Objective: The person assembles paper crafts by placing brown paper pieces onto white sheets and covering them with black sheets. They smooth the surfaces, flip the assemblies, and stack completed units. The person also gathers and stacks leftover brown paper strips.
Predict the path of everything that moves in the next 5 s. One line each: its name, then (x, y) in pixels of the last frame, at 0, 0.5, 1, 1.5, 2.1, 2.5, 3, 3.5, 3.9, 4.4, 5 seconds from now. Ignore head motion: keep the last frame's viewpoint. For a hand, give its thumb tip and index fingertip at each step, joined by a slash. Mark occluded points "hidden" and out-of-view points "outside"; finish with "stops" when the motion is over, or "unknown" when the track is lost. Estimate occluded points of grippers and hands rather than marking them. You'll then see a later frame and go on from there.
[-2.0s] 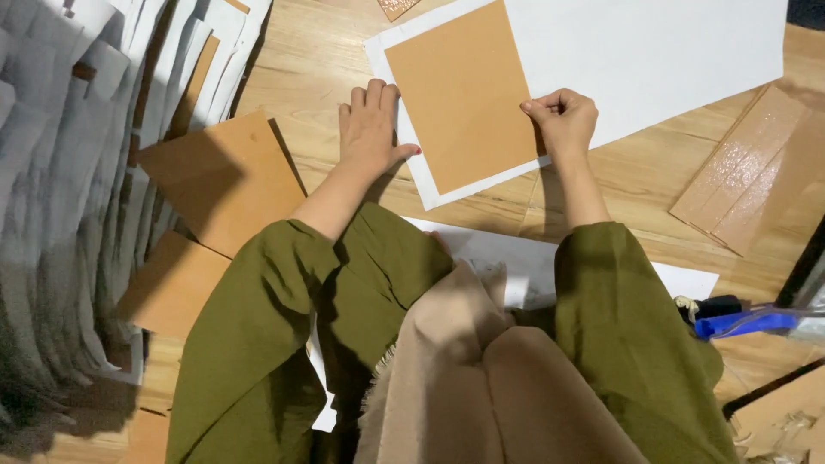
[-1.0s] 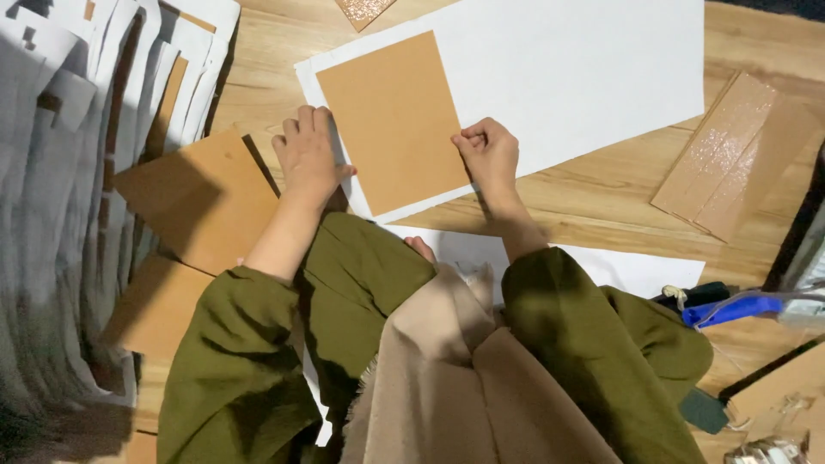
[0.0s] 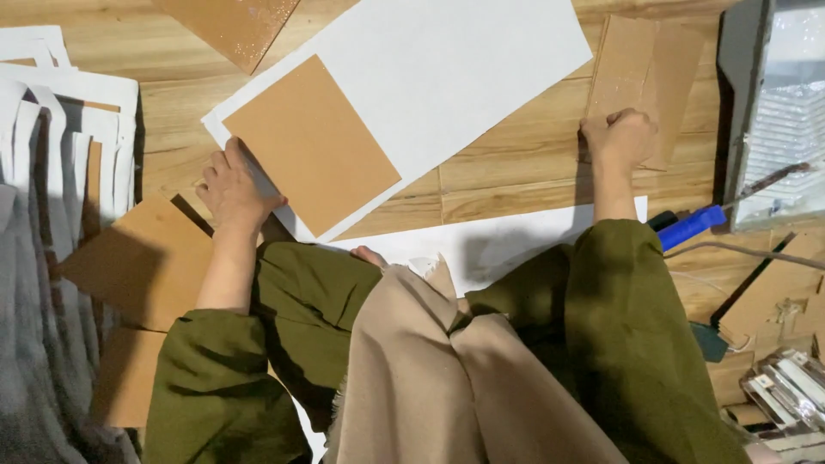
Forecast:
narrow brown cardboard strip: (624, 85) (632, 76) (372, 109) (367, 113) (367, 114) (368, 115) (369, 114) (370, 115) (359, 127) stops
left hand: (280, 206)/(230, 141) (277, 211)/(214, 147) (379, 162)/(329, 107) (386, 162)/(338, 104) (386, 165)/(340, 106) (392, 163)/(342, 107) (388, 165)/(341, 105) (389, 166)/(342, 106) (380, 176)/(326, 113) (380, 177)/(331, 115) (377, 176)/(335, 113)
right hand: (584, 122)/(610, 124) (642, 122)/(641, 131) (402, 135)/(404, 135) (400, 135)/(401, 137) (397, 136)/(394, 132) (397, 138)/(395, 133) (396, 137)/(396, 133) (398, 138)/(397, 134) (387, 151)/(382, 137) (389, 152)/(379, 135) (414, 136)/(399, 120)

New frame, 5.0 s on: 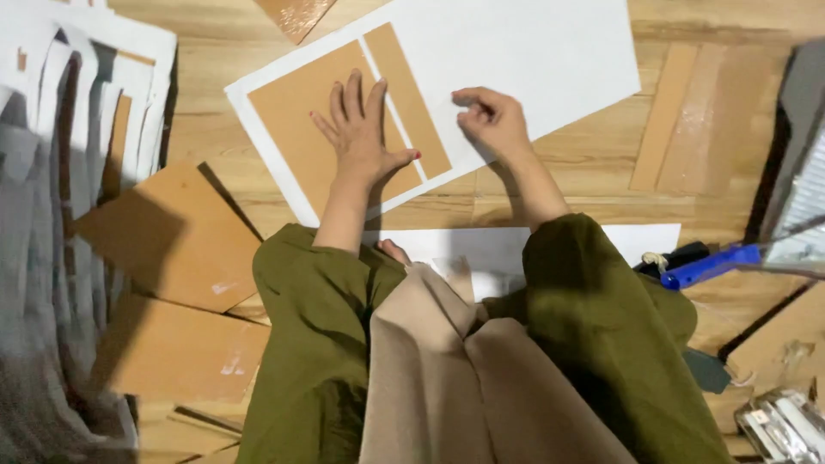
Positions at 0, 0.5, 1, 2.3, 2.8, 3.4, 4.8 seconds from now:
narrow brown cardboard strip: (691, 119) (697, 106) (695, 111) (431, 99) stops
left hand: (417, 156)/(384, 83) (422, 150)/(381, 78) (418, 156)/(380, 83) (405, 167)/(372, 89) stops
right hand: (465, 119)/(452, 100) (674, 131)/(693, 136) (658, 138)/(690, 152) (456, 115)/(458, 119) (468, 121)/(460, 124) (453, 121)/(449, 99) (474, 118)/(466, 95)

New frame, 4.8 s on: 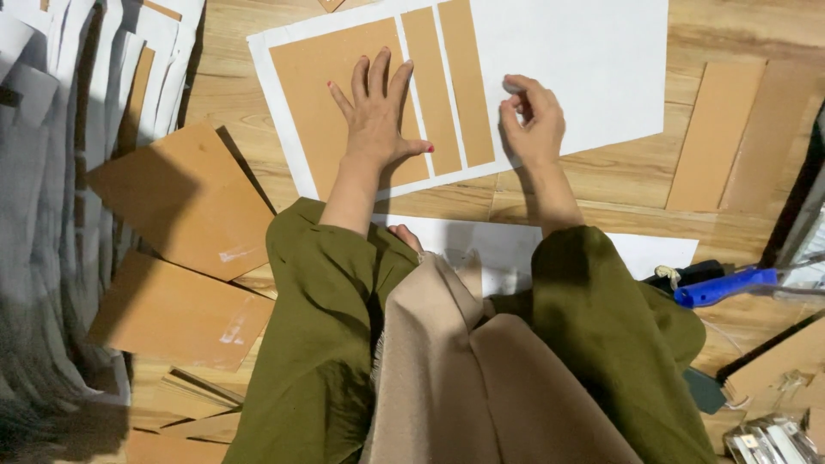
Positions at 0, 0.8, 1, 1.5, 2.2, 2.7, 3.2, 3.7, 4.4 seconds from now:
large brown cardboard panel: (330, 4) (330, 4) (330, 4) (330, 4) (330, 4) outside outside (582, 33) (548, 71)
left hand: (432, 150)/(408, 66) (456, 145)/(443, 71) (457, 147)/(444, 74) (459, 148)/(445, 73) (278, 4)/(264, 11) outside outside (456, 47)/(454, 14) (506, 146)/(494, 70)
right hand: (511, 105)/(507, 81) (485, 133)/(486, 113) (486, 134)/(482, 114) (488, 134)/(482, 115) outside outside outside (670, 11)/(671, 19) (612, 79)/(618, 86)

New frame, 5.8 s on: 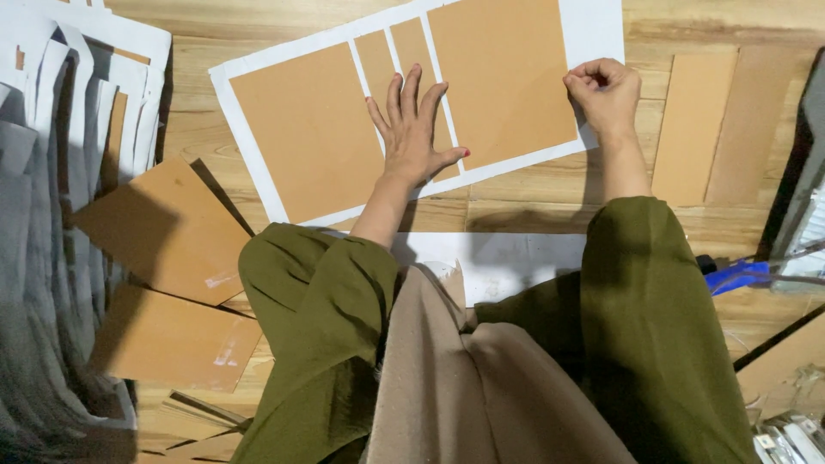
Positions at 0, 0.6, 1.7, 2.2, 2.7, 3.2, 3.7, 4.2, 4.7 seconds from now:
white sheet with black reverse side: (423, 98) (423, 98) (423, 98) (423, 98) (419, 100) (422, 106) (420, 112) (422, 111) (431, 116)
narrow brown cardboard strip: (384, 106) (384, 106) (384, 106) (384, 106) (386, 112) (388, 113) (387, 118) (388, 117) (399, 119)
large brown cardboard panel: (501, 77) (501, 75) (500, 77) (500, 78) (495, 80) (497, 87) (497, 97) (500, 95) (512, 98)
left hand: (468, 155)/(445, 87) (463, 155)/(444, 82) (463, 155)/(443, 84) (463, 156)/(443, 86) (392, 181)/(364, 93) (408, 195)/(382, 104) (385, 145)/(369, 97) (367, 131)/(363, 93) (486, 183)/(460, 117)
right hand: (568, 78)/(573, 77) (564, 79)/(569, 65) (563, 83)/(568, 65) (563, 85)/(566, 67) (443, 161)/(450, 117) (428, 183)/(442, 128) (464, 126)/(482, 82) (462, 124)/(490, 79) (561, 164)/(597, 114)

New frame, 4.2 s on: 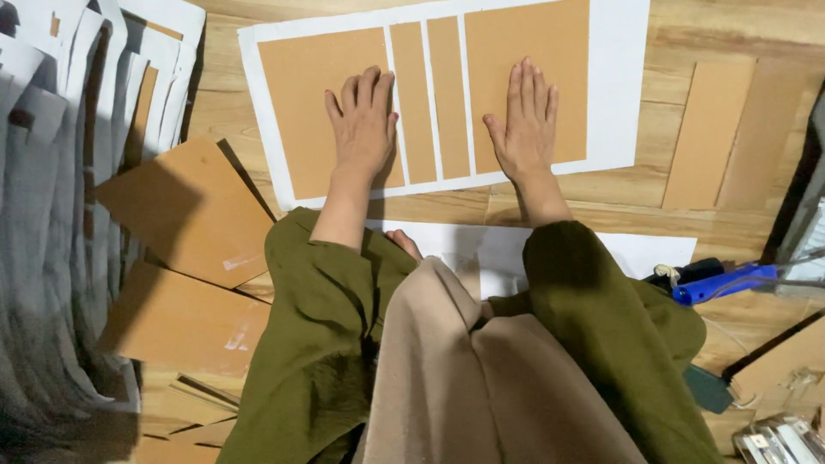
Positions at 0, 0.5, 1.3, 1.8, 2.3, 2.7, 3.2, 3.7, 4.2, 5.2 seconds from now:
white sheet with black reverse side: (447, 98) (458, 102) (479, 99) (488, 104) (481, 124) stops
large brown cardboard panel: (330, 113) (347, 115) (373, 98) (378, 103) (370, 124) stops
narrow brown cardboard strip: (412, 102) (426, 104) (449, 98) (457, 102) (450, 124) stops
narrow brown cardboard strip: (449, 98) (462, 97) (486, 98) (495, 103) (490, 126) stops
large brown cardboard panel: (527, 85) (540, 89) (561, 102) (567, 107) (560, 125) stops
left hand: (390, 115)/(389, 76) (507, 174)/(486, 105) (489, 127)/(489, 94) (493, 91)/(504, 58) (492, 95)/(482, 46) (423, 105)/(394, 63) (472, 144)/(449, 92) (351, 95)/(297, 70) (485, 189)/(473, 120) (479, 180)/(474, 128)
right hand: (487, 112)/(517, 68) (582, 158)/(621, 109) (573, 105)/(604, 62) (541, 79)/(586, 31) (541, 119)/(590, 82) (516, 149)/(566, 112) (495, 173)/(538, 139) (522, 179)/(570, 151) (573, 188)/(588, 184) (569, 181)/(580, 187)

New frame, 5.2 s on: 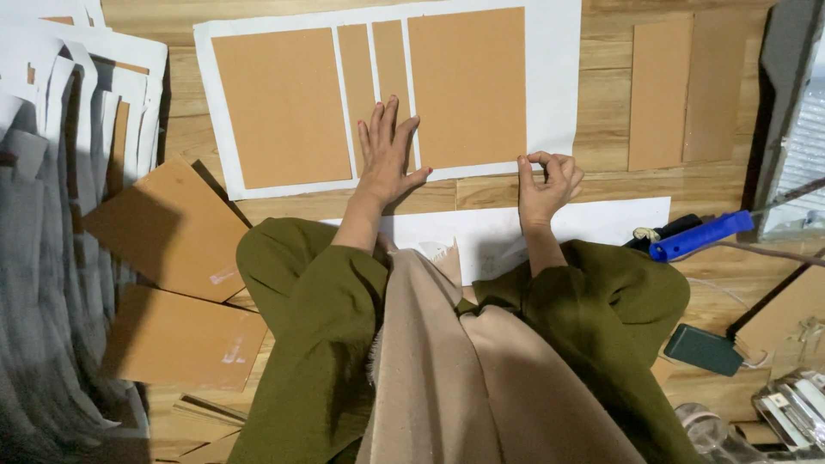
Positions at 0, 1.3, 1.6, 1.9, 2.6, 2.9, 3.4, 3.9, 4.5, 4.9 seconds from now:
white sheet with black reverse side: (391, 98) (391, 98) (391, 98) (391, 98) (391, 98) (416, 114) (429, 132) (490, 106) (447, 129) (435, 128)
large brown cardboard panel: (282, 108) (282, 108) (282, 108) (282, 108) (282, 108) (316, 129) (316, 151) hidden hidden hidden
narrow brown cardboard strip: (360, 101) (360, 101) (360, 101) (360, 101) (360, 101) (382, 119) (396, 137) hidden hidden hidden
narrow brown cardboard strip: (392, 95) (392, 95) (392, 95) (392, 95) (392, 95) (419, 113) (437, 131) hidden hidden hidden
large brown cardboard panel: (468, 89) (468, 89) (468, 89) (468, 89) (468, 89) (494, 107) (511, 112) hidden hidden hidden
small black cloth pad with pale tie: (666, 232) (666, 232) (666, 232) (666, 232) (666, 232) (666, 232) (666, 232) (666, 232) (637, 210) (382, 173)
left hand: (432, 170)/(418, 121) (419, 155)/(410, 113) (414, 146)/(408, 102) (437, 129)/(443, 79) (428, 110)/(425, 82) (303, 100)/(261, 20) (285, 112)/(254, 89) (305, 186)/(308, 145) (405, 195)/(413, 139) (347, 186)/(329, 113)
right hand: (519, 159)/(530, 164) (526, 161)/(536, 167) (530, 159)/(545, 139) (543, 94)/(587, 56) (462, 112)/(491, 69) (540, 82)/(615, 46) (546, 87)/(579, 53) (719, 199)/(710, 137) (661, 173)/(674, 173) (372, 188)/(372, 165)

